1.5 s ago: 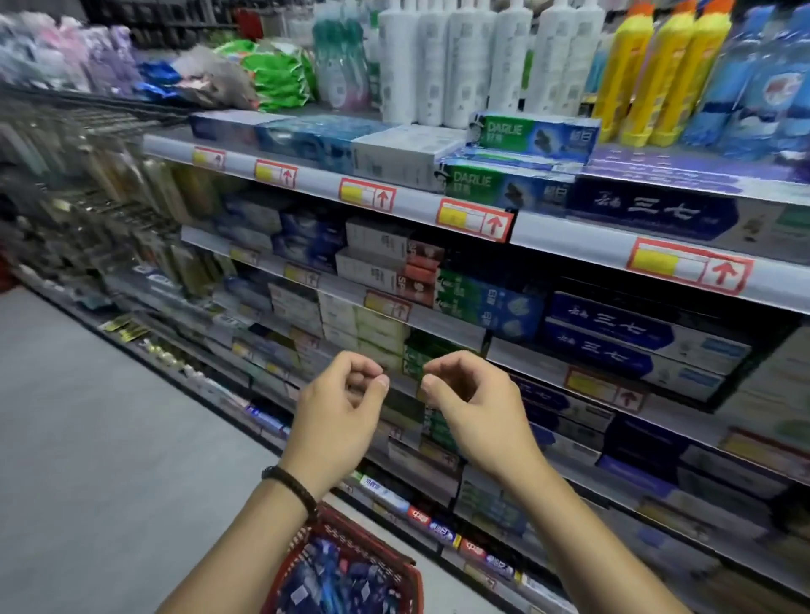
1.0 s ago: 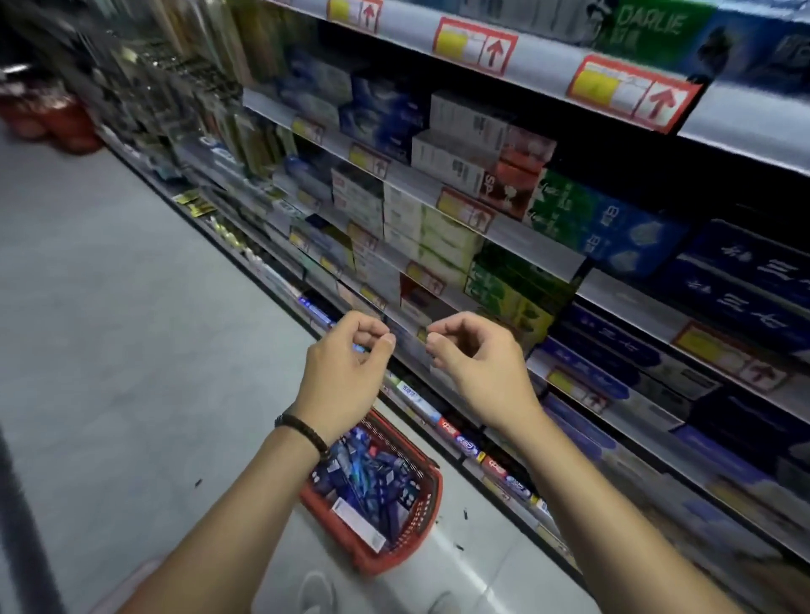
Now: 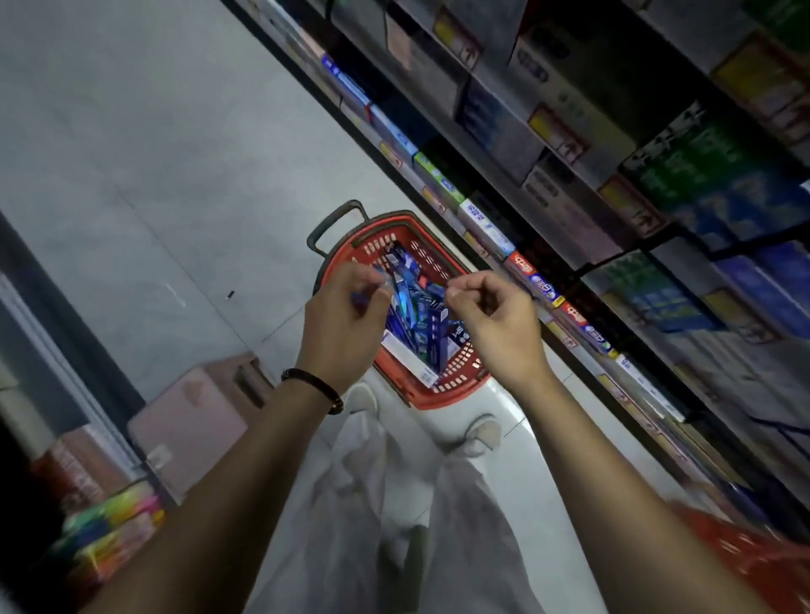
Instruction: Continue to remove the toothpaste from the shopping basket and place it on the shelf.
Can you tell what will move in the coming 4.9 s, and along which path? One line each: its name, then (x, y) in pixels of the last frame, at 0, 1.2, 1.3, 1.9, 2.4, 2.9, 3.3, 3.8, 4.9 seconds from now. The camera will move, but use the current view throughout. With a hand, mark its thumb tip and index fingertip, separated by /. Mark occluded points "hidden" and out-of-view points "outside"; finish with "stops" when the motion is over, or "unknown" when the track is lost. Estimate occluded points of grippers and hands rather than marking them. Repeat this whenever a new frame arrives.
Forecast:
white and purple toothpaste box: (409, 358) (402, 351) (404, 352) (405, 356) (416, 349) (423, 326) (442, 294) (502, 250) hidden
left hand: (383, 287)/(381, 282) (392, 352)/(392, 349) (391, 352)/(389, 351) (386, 347)/(387, 350) (370, 340)/(376, 344) (371, 322)/(372, 323) (391, 322)/(389, 292) (473, 295)/(497, 207) unknown
right hand: (451, 294)/(449, 293) (412, 370)/(425, 355) (415, 377)/(427, 358) (426, 388)/(430, 368) (432, 366)/(437, 356) (459, 334)/(455, 334) (501, 307)/(485, 314) (598, 254)/(562, 293) unknown

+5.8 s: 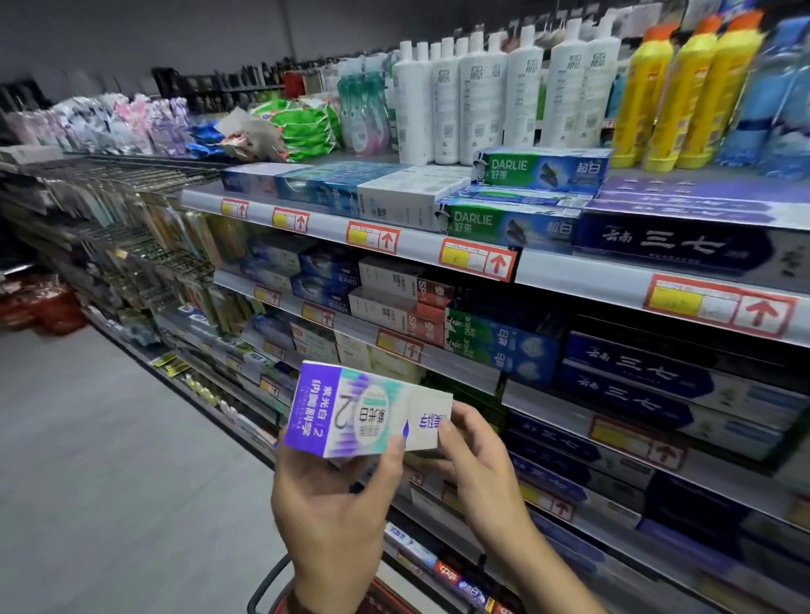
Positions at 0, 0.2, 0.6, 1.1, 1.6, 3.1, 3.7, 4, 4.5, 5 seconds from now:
white and purple toothpaste box: (370, 413) (368, 415) (393, 402) (500, 433) (635, 475) outside outside outside outside outside
left hand: (400, 452)/(338, 411) (389, 452)/(332, 412) (395, 422)/(348, 380) (481, 450)/(447, 396) outside/(618, 473) outside outside outside outside outside
right hand: (442, 422)/(433, 405) (453, 423)/(443, 405) (482, 438)/(484, 414) (591, 526)/(613, 486) outside/(737, 579) outside outside outside outside outside

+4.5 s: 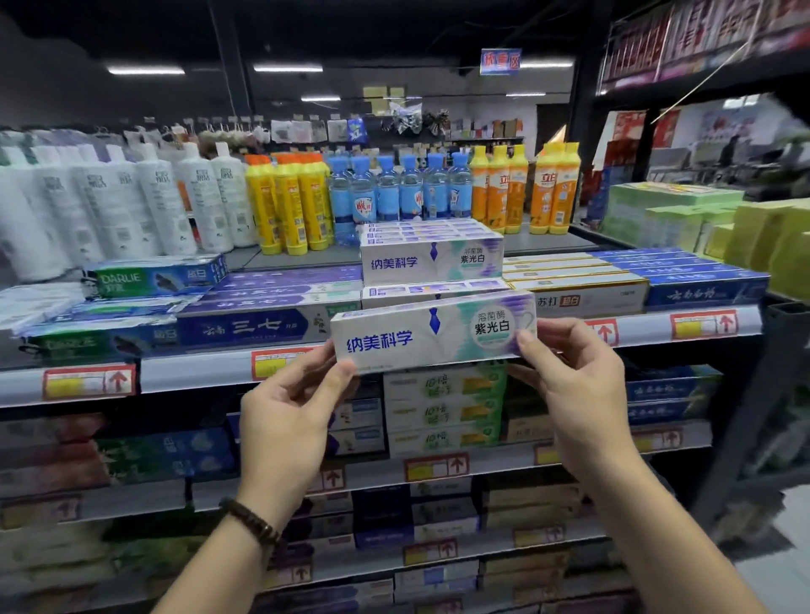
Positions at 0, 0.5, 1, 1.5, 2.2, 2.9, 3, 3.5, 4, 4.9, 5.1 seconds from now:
white and purple toothpaste box: (434, 332) (433, 294) (439, 263) (438, 266) (437, 267) (441, 266) (441, 266) (441, 266) (441, 266) hidden hidden
left hand: (346, 370)/(338, 346) (355, 318)/(342, 296) (369, 295)/(354, 263) (373, 293)/(360, 264) (368, 292)/(356, 264) (364, 293)/(349, 271) (360, 297)/(347, 279) (348, 339)/(345, 332) (255, 450)/(251, 446) outside outside
right hand: (524, 333)/(525, 331) (521, 297)/(524, 281) (515, 277)/(515, 252) (506, 279)/(507, 255) (506, 286)/(508, 257) (518, 283)/(526, 265) (517, 286)/(525, 272) (478, 323)/(480, 315) (340, 427)/(339, 421) outside outside

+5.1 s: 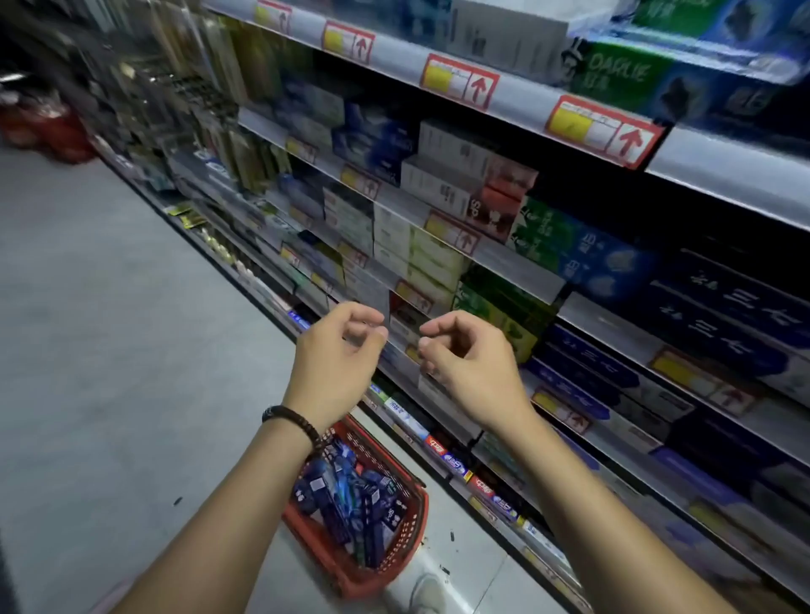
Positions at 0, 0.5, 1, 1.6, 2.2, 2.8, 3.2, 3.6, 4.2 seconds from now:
dark blue Yunnan Sanqi toothpaste box: (372, 529) (372, 529) (372, 529) (372, 529) (372, 529) (373, 528) (372, 533) (373, 529) (378, 493)
left hand: (381, 327)/(382, 322) (328, 349)/(332, 345) (317, 400)/(316, 393) (325, 470)/(323, 462) (341, 478)/(338, 469) (342, 488)/(336, 476) (339, 489)/(333, 478) (338, 489)/(334, 478) (332, 465)/(327, 455)
right hand: (423, 339)/(423, 336) (374, 361)/(374, 359) (344, 404)/(343, 398) (359, 474)/(359, 465) (362, 490)/(364, 475) (364, 500)/(370, 482) (360, 503)/(365, 489) (360, 513)/(368, 487) (368, 477)/(381, 455)

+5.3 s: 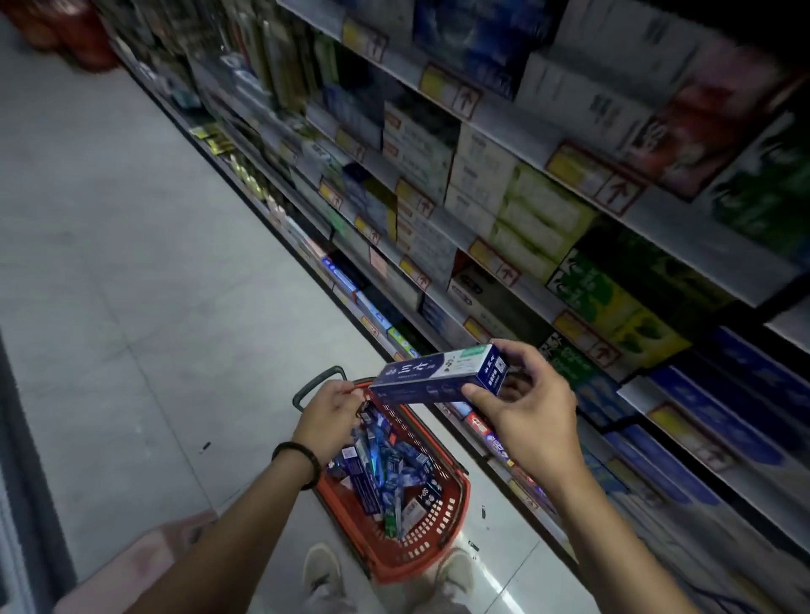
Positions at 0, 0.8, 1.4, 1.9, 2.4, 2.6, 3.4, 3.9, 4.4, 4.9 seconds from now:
dark blue Yunnan Sanqi toothpaste box: (439, 376) (527, 337) (564, 314) (702, 338) outside hidden hidden hidden hidden hidden
left hand: (359, 389)/(357, 386) (408, 346)/(416, 347) (425, 309)/(419, 301) (495, 291)/(488, 257) (805, 412)/(791, 363) outside unknown
right hand: (462, 389)/(489, 345) (601, 366)/(642, 294) (684, 385)/(730, 342) outside unknown

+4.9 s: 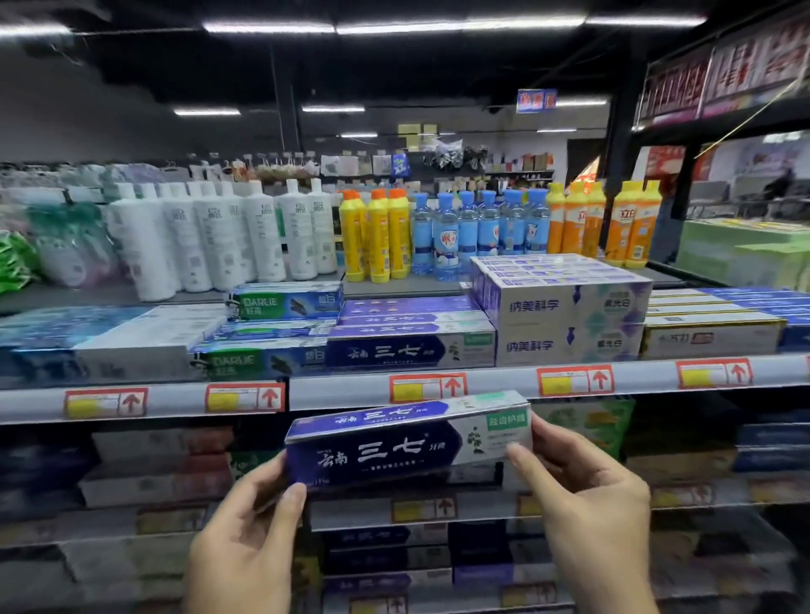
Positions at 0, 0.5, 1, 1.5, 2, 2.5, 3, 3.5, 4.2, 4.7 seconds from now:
dark blue Yunnan Sanqi toothpaste box: (408, 439) (389, 346) (392, 303) (393, 299) (404, 301) (409, 301) stops
left hand: (304, 491)/(302, 457) (287, 378)/(273, 346) (311, 328)/(304, 301) (320, 316)/(312, 299) (332, 313)/(326, 305) (340, 314)/(333, 299) (327, 311)/(325, 300) (299, 369)/(297, 363) (239, 479)/(236, 476) (210, 577)/(210, 572)
right hand: (508, 454)/(523, 419) (487, 377)/(499, 330) (453, 340)/(490, 280) (446, 332)/(483, 281) (447, 346)/(483, 290) (437, 363)/(459, 306) (437, 369)/(448, 322) (400, 408)/(404, 376) (337, 482)/(341, 453) (301, 548)/(298, 532)

